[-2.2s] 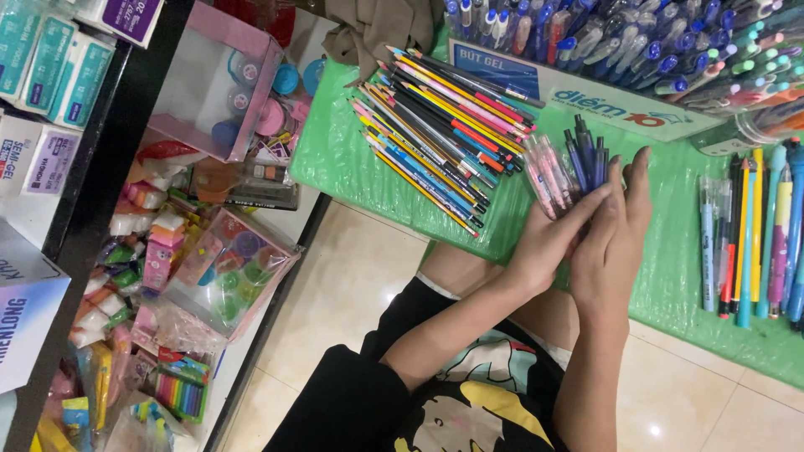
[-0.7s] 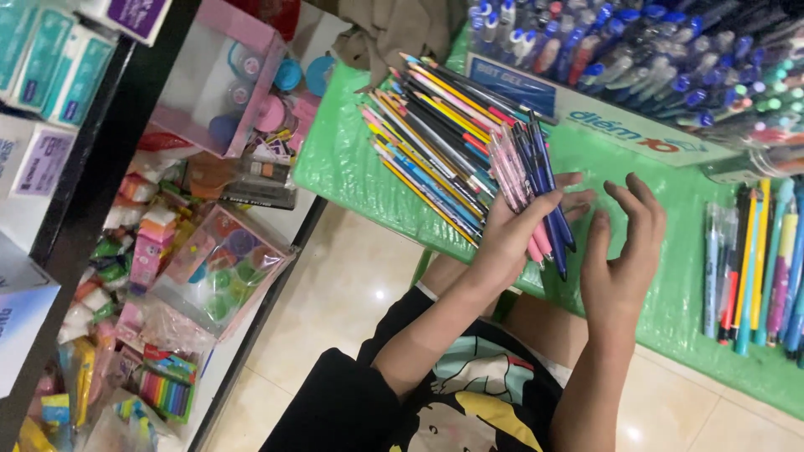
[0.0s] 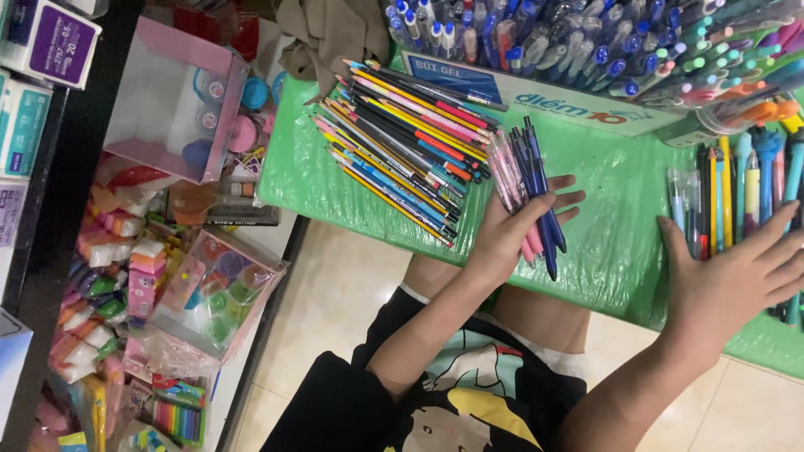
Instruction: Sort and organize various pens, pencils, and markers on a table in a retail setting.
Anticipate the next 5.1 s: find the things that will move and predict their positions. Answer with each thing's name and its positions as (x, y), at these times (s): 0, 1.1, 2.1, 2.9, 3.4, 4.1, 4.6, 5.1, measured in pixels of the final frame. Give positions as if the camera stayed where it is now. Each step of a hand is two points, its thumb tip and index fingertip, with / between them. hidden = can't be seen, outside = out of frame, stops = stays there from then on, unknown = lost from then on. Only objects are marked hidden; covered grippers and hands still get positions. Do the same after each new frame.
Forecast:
bunch of pink and navy pens: (525, 195) (530, 196) (594, 236) (633, 229) (644, 234) (600, 217) (569, 209) (585, 187)
light blue pens with clear caps: (683, 207) (675, 218) outside outside outside (774, 213) (670, 187) (657, 200)
left hand: (547, 198)/(554, 174) (551, 199)/(561, 181) (625, 241)/(623, 236) (657, 237)/(663, 210) (668, 244)/(669, 218) (626, 218)/(627, 194) (591, 214)/(593, 183) (589, 211)/(575, 145)
right hand: (662, 242)/(784, 224) (666, 261)/(698, 256) (799, 272)/outside outside outside (726, 227)/(769, 202) (670, 212)/(693, 187) (739, 213)/(750, 210)

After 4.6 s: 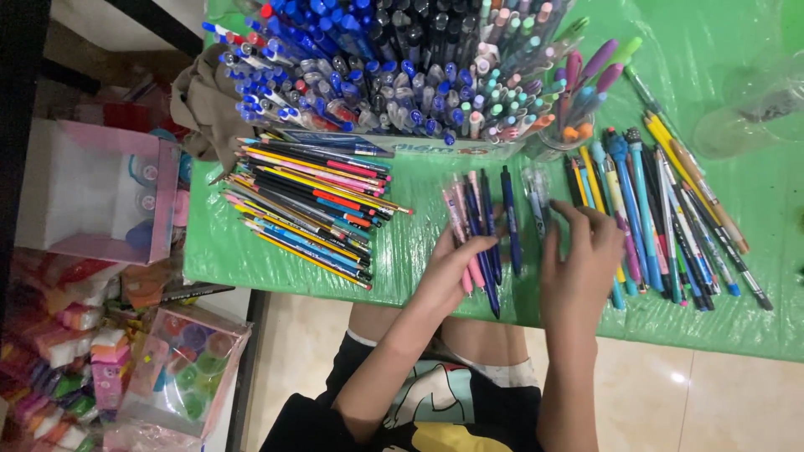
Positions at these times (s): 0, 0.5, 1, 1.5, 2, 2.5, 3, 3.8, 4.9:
bunch of pink and navy pens: (475, 236) (475, 217) (456, 216) (459, 223) stops
light blue pens with clear caps: (539, 207) (540, 223) stops
bunch of blue and teal novelty pens: (628, 195) (628, 195) (653, 173) (626, 208) (612, 203) (580, 214) (585, 204) (588, 199) (703, 205)
yellow pen: (592, 182) (592, 182) hidden hidden hidden hidden hidden hidden (705, 237)
left hand: (491, 240)/(491, 208) (485, 238)/(452, 184) (507, 234)/(501, 200) (533, 250)/(580, 221) (531, 252)/(564, 222) (553, 254)/(565, 232) (558, 254)/(564, 232) (531, 237)/(547, 212) (566, 230)/(579, 202)
right hand: (553, 226)/(563, 201) (618, 211)/(627, 206) (635, 211)/(664, 206) (604, 222)/(617, 215) (589, 221)/(626, 217) (582, 221)/(614, 208) (597, 226)/(626, 215) (591, 225)/(619, 228) (684, 230)/(720, 235)

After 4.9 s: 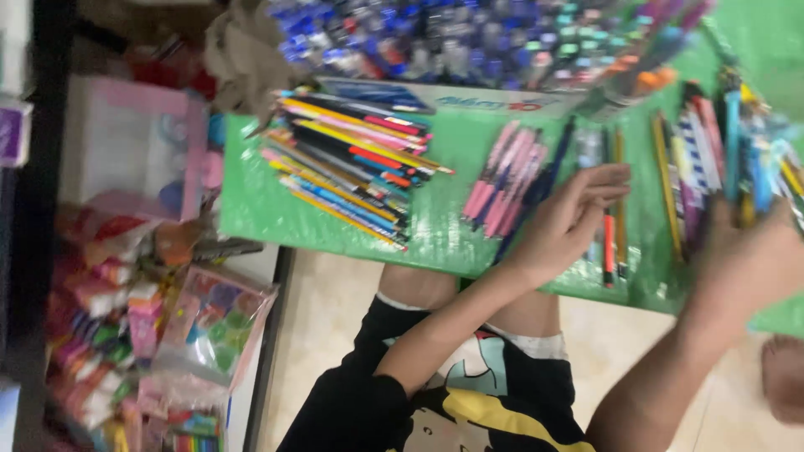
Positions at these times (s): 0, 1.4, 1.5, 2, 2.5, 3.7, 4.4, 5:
bunch of blue and teal novelty pens: (751, 169) (371, 235) (358, 236) (331, 250) (365, 208) (297, 193) (239, 203) (311, 215)
yellow pen: (746, 207) (420, 231) (395, 233) (398, 235) (409, 208) (363, 148) (339, 177) (378, 175)
left hand: (599, 197)/(614, 169) (431, 249)/(400, 189) (424, 232)/(396, 195) (428, 225)/(414, 201) (439, 209)/(414, 151) (383, 212)/(392, 167) (350, 191)/(358, 156) (400, 197)/(392, 173)
right hand: (719, 203)/(757, 209) (411, 224)/(420, 200) (408, 235)/(409, 208) (381, 261)/(377, 174) (365, 197)/(374, 158) (371, 85)/(378, 68) (423, 200)/(444, 199) (418, 234)/(422, 213)

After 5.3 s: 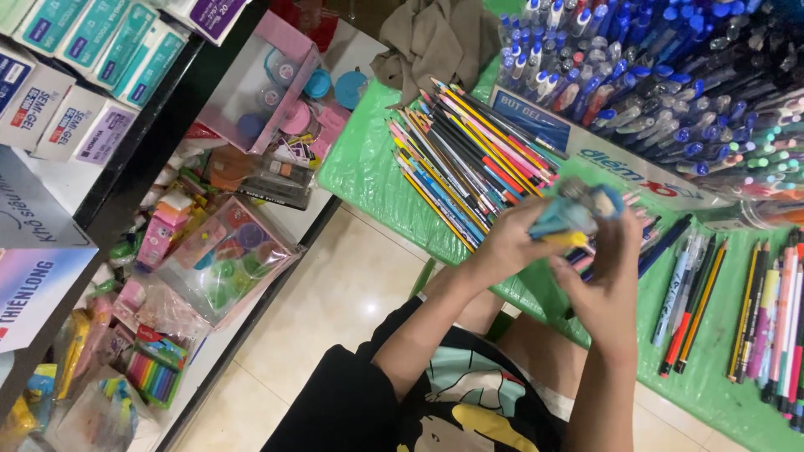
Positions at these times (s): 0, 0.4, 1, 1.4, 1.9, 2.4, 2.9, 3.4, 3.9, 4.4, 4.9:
bunch of blue and teal novelty pens: (572, 213) (706, 250) outside outside outside outside stops
yellow pen: (568, 237) (684, 286) outside outside outside outside outside outside stops
left hand: (569, 241)/(568, 211) (617, 270)/(647, 216) (752, 261)/(779, 220) (745, 241)/(777, 217) (791, 246)/outside outside outside (707, 293)/(725, 296) (668, 277)/(687, 281) (651, 270)/(670, 271) (661, 295)/(677, 293)
right hand: (551, 252)/(602, 198) (638, 227)/(652, 230) outside outside outside outside outside outside outside outside (721, 327)/outside

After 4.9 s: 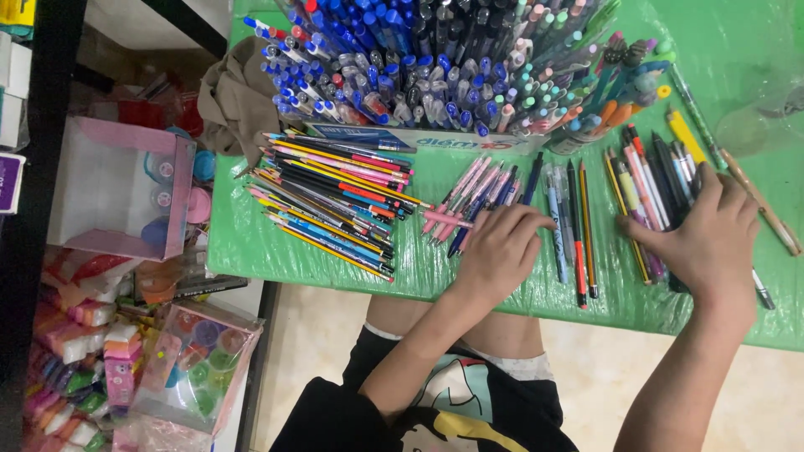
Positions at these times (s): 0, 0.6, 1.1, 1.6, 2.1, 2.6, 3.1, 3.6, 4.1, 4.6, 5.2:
bunch of assorted pens and pencils: (666, 201) (652, 194) (656, 197) (522, 223) (249, 190) (302, 166) (290, 178) (305, 187) (332, 185) stops
clear ballpoint with blue cap: hidden (656, 181) (653, 194) (580, 238) (459, 220) (357, 204) (269, 191) (289, 203) (322, 200) (357, 194) (341, 194)
left hand: (536, 235)/(547, 227) (525, 227)/(537, 217) (484, 210)/(494, 199) (406, 199)/(413, 183) (253, 208)/(283, 178) (276, 199)/(294, 168) (252, 217)/(245, 196) (277, 219)/(254, 187) (303, 197)/(287, 196) (312, 198)/(299, 197) (317, 206)/(269, 169)
right hand: (622, 227)/(712, 173) (626, 220)/(680, 186) (640, 215)/(679, 191) (549, 226)/(600, 195) (331, 187)/(348, 150) (320, 180)/(334, 138) (301, 201)/(281, 149) (330, 210)/(328, 189) (360, 202)/(359, 189) (383, 201)/(377, 182) (358, 197)/(353, 172)

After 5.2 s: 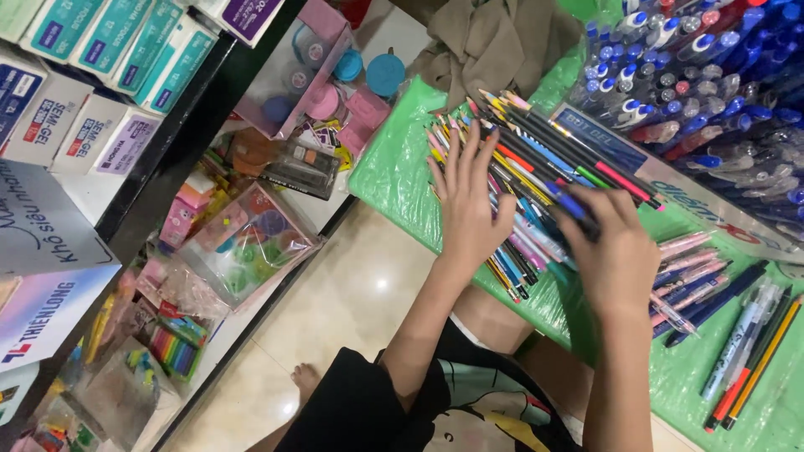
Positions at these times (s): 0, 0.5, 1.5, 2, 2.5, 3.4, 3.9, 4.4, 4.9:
bunch of pink and navy pens: (688, 279) (688, 279) (688, 279) (688, 279) (688, 279) (688, 279) (662, 297) (716, 354) (755, 378)
light blue pens with clear caps: (741, 336) (741, 336) (741, 336) (741, 336) (741, 336) (741, 336) (741, 336) outside outside
clear ballpoint with blue cap: (575, 210) (605, 211) outside outside outside stops
pink patterned pen: (670, 313) (670, 313) (670, 313) (670, 313) (672, 306) (709, 300) hidden hidden hidden
red and black pencil: (746, 360) (746, 360) (746, 360) (746, 360) (746, 360) (746, 360) (746, 360) outside outside
yellow and black striped pencil: (763, 362) (763, 362) (763, 362) (763, 362) (763, 362) (763, 362) (763, 362) outside outside
left hand: (507, 194)/(494, 134) (499, 187)/(492, 137) (531, 187)/(544, 167) (587, 234)/(625, 219) (615, 258)/(666, 250) (620, 252)/(657, 238) (621, 251)/(657, 238) (620, 252)/(646, 244) (620, 255)/(644, 248)
right hand: (562, 213)/(576, 187) (592, 213)/(608, 188) (803, 411)/outside (787, 404)/(800, 395) (648, 317)/(702, 303) (669, 324)/(680, 292) (635, 274)/(651, 255) (700, 346)/(702, 319) (763, 386)/(772, 354)

